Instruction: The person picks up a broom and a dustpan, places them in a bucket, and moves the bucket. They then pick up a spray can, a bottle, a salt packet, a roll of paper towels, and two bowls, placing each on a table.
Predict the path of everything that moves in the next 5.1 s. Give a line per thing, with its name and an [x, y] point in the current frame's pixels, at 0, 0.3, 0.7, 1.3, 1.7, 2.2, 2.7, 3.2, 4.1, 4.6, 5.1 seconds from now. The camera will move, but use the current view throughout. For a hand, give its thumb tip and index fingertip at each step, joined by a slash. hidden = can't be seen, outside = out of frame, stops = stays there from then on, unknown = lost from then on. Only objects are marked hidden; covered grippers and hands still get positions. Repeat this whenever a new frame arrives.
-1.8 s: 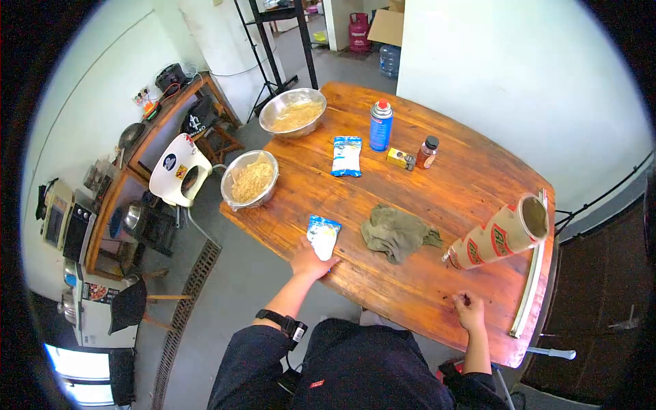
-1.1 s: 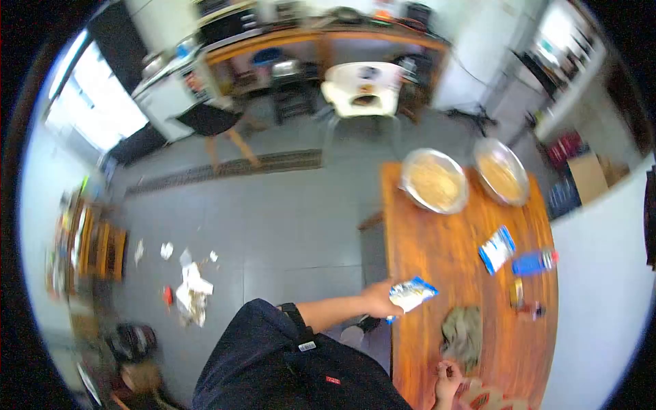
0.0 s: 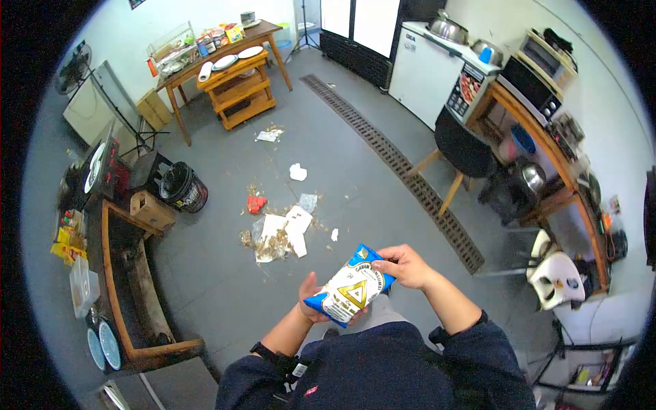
blue and white salt packet: [351, 287] [413, 211] [406, 147] [371, 86] [328, 58] [278, 45] [253, 30] [240, 33] [239, 33] [239, 33] hidden
left hand: [309, 271]/[363, 284] [382, 183]/[423, 200] [319, 186]/[326, 201] [278, 165]/[284, 176] [254, 142]/[255, 156] [243, 124]/[245, 132] [224, 104]/[226, 108] [221, 89]/[224, 93] [243, 100]/[243, 105] [319, 117]/[319, 123] [326, 119]/[330, 122]
right hand: [375, 268]/[367, 267] [438, 184]/[432, 187] [416, 133]/[415, 135] [375, 73]/[376, 74] [331, 49]/[331, 49] [279, 36]/[279, 36] [253, 22]/[253, 23] [239, 26]/[239, 27] [238, 30]/[238, 30] [247, 63]/[247, 64] [221, 107]/[222, 108]

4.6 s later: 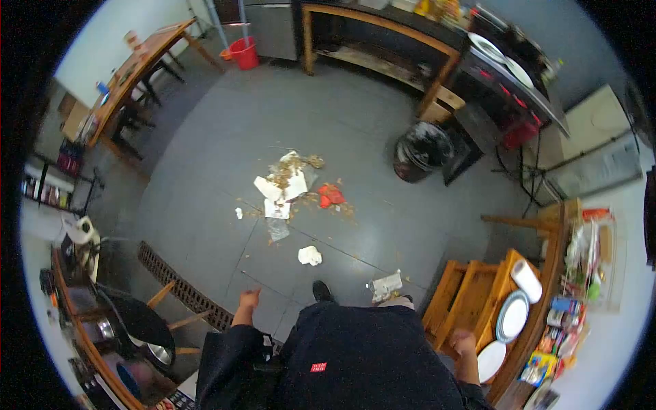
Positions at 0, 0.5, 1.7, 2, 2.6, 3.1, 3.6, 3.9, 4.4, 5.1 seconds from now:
blue and white salt packet: hidden [104, 101] [104, 101] [104, 101] [104, 101] [104, 101] [104, 101] [104, 101] [102, 103] [116, 92]
left hand: [260, 294]/[261, 290] [266, 307]/[262, 306] [237, 90]/[233, 103] [225, 69]/[220, 81] [208, 88]/[211, 98] [184, 116]/[184, 122] [136, 119]/[139, 123] [126, 129]/[130, 130] [134, 126]/[139, 130] [178, 92]/[187, 94]
right hand: [457, 335]/[456, 334] [438, 247]/[437, 247] [350, 29]/[352, 33] [318, 26]/[319, 30] [243, 35]/[245, 35] [198, 42]/[199, 42] [124, 66]/[124, 67] [106, 90]/[106, 89] [102, 101]/[103, 95] [116, 83]/[113, 91]

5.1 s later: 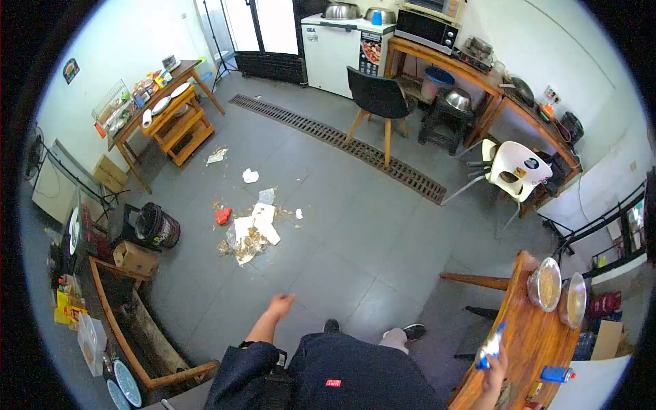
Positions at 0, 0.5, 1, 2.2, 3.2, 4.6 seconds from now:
blue and white salt packet: [491, 346] [320, 285] [338, 242] [298, 114] [245, 71] [161, 77]
left hand: [296, 296]/[289, 298] [293, 306]/[297, 280] [338, 251]/[340, 235] [301, 107]/[296, 106] [247, 68]/[241, 68] [173, 130]/[174, 136]
right hand: [490, 356]/[497, 343] [322, 307]/[319, 275] [353, 243]/[342, 233] [305, 105]/[300, 103] [244, 55]/[243, 56] [160, 73]/[161, 73]

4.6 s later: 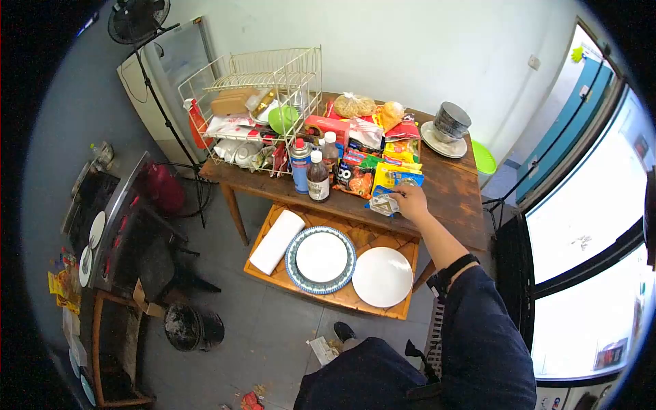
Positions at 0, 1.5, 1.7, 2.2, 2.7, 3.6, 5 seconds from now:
left hand: [262, 383]/[259, 382] outside outside outside outside outside unknown
right hand: [393, 195]/[396, 191] [393, 307]/[396, 307] [398, 316]/[401, 317] [347, 368]/[347, 366] [266, 398]/[268, 395] outside unknown

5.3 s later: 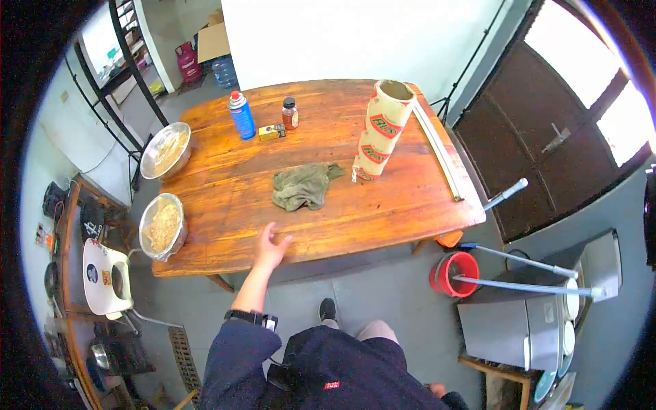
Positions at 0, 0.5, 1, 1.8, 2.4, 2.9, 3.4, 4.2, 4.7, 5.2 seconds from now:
small brown bottle with a black cap: [290, 114] [290, 114] [290, 114] [297, 124] outside outside outside outside hidden hidden
left hand: [290, 238]/[274, 223] [305, 199]/[299, 185] [303, 126]/[292, 116] [313, 119]/[306, 108] outside outside outside outside outside outside
right hand: [423, 388]/[423, 384] [463, 300]/[459, 301] [449, 223]/[449, 226] [442, 303]/[444, 303] outside outside outside unknown

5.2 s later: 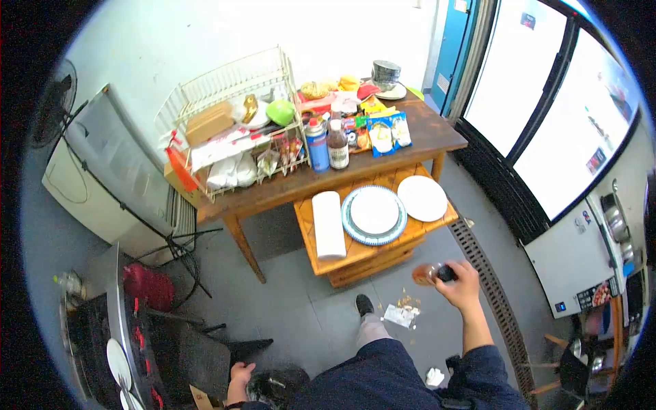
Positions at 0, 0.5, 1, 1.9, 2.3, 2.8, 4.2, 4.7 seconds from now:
small brown bottle with a black cap: [433, 274] [364, 146] [355, 144] [355, 147] [355, 147] hidden hidden hidden
left hand: [254, 365]/[242, 366] [258, 353]/[259, 358] [258, 345]/[259, 353] [258, 280]/[252, 282] [305, 297]/[298, 294] [391, 386]/[390, 378] outside outside
right hand: [440, 280]/[449, 266] [366, 140]/[363, 129] [358, 138]/[349, 127] [388, 368]/[403, 364] outside outside outside unknown

